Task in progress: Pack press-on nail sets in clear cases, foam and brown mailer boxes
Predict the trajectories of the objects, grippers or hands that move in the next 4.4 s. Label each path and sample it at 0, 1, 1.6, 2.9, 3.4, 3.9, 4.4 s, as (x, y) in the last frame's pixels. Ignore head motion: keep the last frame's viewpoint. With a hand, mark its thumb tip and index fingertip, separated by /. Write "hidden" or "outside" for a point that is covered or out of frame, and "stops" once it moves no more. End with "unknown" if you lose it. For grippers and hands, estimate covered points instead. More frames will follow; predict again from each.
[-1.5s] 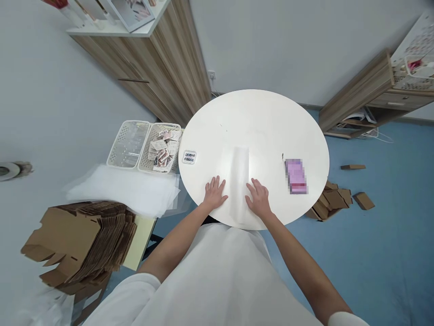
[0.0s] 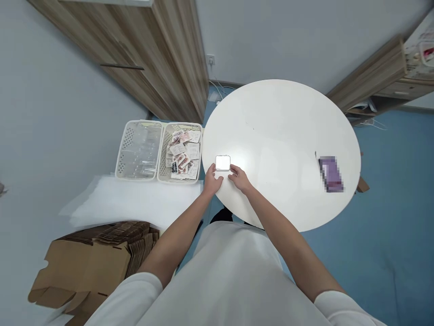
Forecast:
clear case of press-on nails: (223, 163) (277, 200) (274, 196) hidden hidden hidden hidden
left hand: (220, 176)/(213, 162) (268, 212)/(271, 201) (270, 216)/(273, 200) (269, 193)/(267, 194) (266, 188)/(264, 184) (270, 201)/(273, 192) (267, 215)/(269, 205)
right hand: (229, 175)/(229, 164) (285, 212)/(280, 204) (280, 207)/(277, 201) (286, 193)/(280, 193) (285, 189)/(280, 185) (275, 207)/(274, 195) (276, 216)/(276, 209)

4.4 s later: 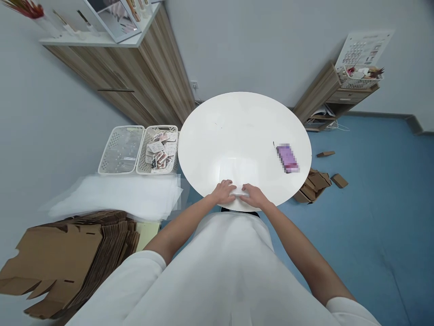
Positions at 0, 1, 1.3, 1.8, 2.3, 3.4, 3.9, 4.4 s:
left hand: (234, 197)/(237, 189) (236, 188)/(241, 178) (240, 196)/(244, 184) (237, 198)/(240, 181) (230, 192)/(223, 179) (235, 189)/(238, 186) (234, 189)/(235, 180) (231, 198)/(235, 182)
right hand: (242, 196)/(242, 191) (257, 182)/(264, 177) (252, 180)/(260, 176) (243, 180)/(242, 174) (243, 187)/(243, 177) (239, 183)/(236, 178) (239, 185)/(238, 176) (238, 197)/(234, 183)

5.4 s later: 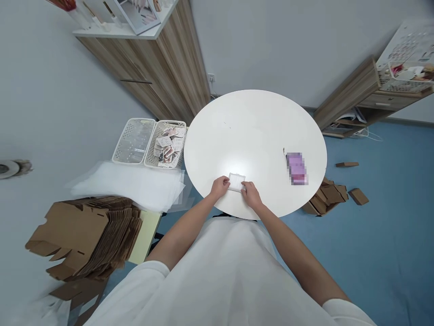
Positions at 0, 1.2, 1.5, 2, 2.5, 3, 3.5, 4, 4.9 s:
white foam sheet: (237, 182) (205, 156) (199, 150) stops
brown cardboard mailer box: (69, 235) (69, 235) (69, 235) (69, 235) (69, 235) (69, 235) (72, 237) (69, 235) (61, 224)
left hand: (229, 184)/(229, 182) (200, 165)/(199, 158) (195, 161)/(194, 153) (195, 161)/(192, 152) (191, 175)/(190, 169) (126, 228)/(123, 221) (101, 246)/(97, 245) (96, 243)/(99, 242) (86, 248)/(94, 239)
right hand: (243, 191)/(241, 184) (208, 164)/(212, 156) (201, 158)/(205, 151) (198, 159)/(207, 149) (209, 179)/(211, 173) (170, 200)/(169, 194) (100, 215)/(93, 206) (91, 210)/(93, 208) (74, 215)/(91, 197)

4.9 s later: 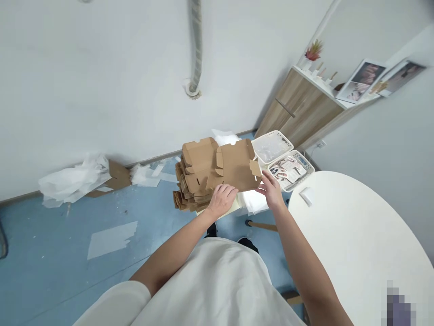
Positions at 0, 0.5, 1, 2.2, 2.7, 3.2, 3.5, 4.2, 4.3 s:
brown cardboard mailer box: (236, 167) (327, 214) (358, 267) (344, 255) (344, 256) (340, 252) (336, 250) (332, 251) (332, 251)
left hand: (233, 194)/(238, 193) (307, 232)/(306, 212) (326, 256)/(324, 242) (313, 257)/(323, 256) (312, 255)/(331, 242) (310, 252)/(323, 230) (305, 243)/(305, 225) (312, 241)/(309, 237) (310, 240)/(308, 237)
right hand: (264, 177)/(263, 170) (351, 241)/(357, 230) (382, 304)/(380, 293) (362, 263)/(357, 255) (360, 271)/(353, 262) (330, 275)/(343, 257) (330, 275)/(340, 256) (324, 274)/(334, 256) (324, 276)/(334, 256)

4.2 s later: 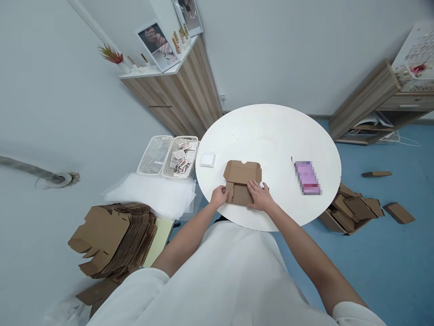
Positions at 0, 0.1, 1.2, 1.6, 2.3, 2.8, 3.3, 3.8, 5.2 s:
white foam sheet: (207, 160) (207, 160) (207, 160) (207, 160) (207, 160) (207, 160) (207, 160) (207, 160) (248, 178)
brown cardboard mailer box: (241, 184) (241, 184) (243, 184) (243, 184) (244, 185) (247, 180) (248, 173) stops
left hand: (227, 192)/(226, 190) (226, 192)/(226, 191) (236, 208)/(230, 181) (239, 209)/(232, 182) (234, 205)/(228, 192) (235, 200)/(234, 189) (234, 198)/(233, 186) (203, 171)/(201, 164) (244, 191)/(245, 180)
right hand: (247, 206)/(246, 185) (247, 207)/(246, 185) (265, 200)/(272, 189) (256, 199)/(259, 191) (259, 197)/(262, 194) (263, 197)/(262, 193) (266, 196)/(272, 190) (215, 167)/(218, 166) (254, 191)/(254, 183)

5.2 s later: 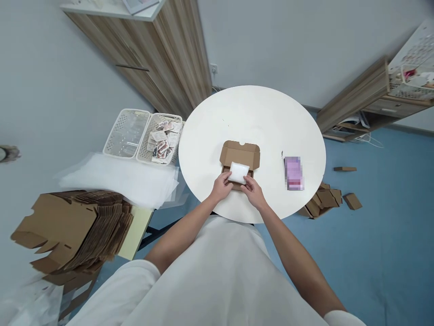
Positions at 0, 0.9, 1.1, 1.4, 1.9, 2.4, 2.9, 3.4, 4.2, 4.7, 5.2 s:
white foam sheet: (238, 173) (222, 186) (221, 185) (221, 185) (221, 185) hidden hidden hidden hidden hidden hidden
brown cardboard mailer box: (239, 163) (235, 174) (233, 174) (235, 172) (234, 173) (228, 184) (232, 184) (230, 185) (230, 180) (233, 178) (232, 175)
left hand: (231, 185)/(233, 173) (220, 180)/(221, 175) unknown
right hand: (242, 186)/(243, 177) (239, 188)/(242, 183) (254, 178)/(255, 176) (261, 167)/(251, 167) (265, 173)/(253, 170) (247, 187)/(246, 183) (244, 190)/(252, 182) (239, 206)/(246, 194) (245, 189)/(243, 187) (249, 177)/(247, 183) (249, 174)/(247, 179)

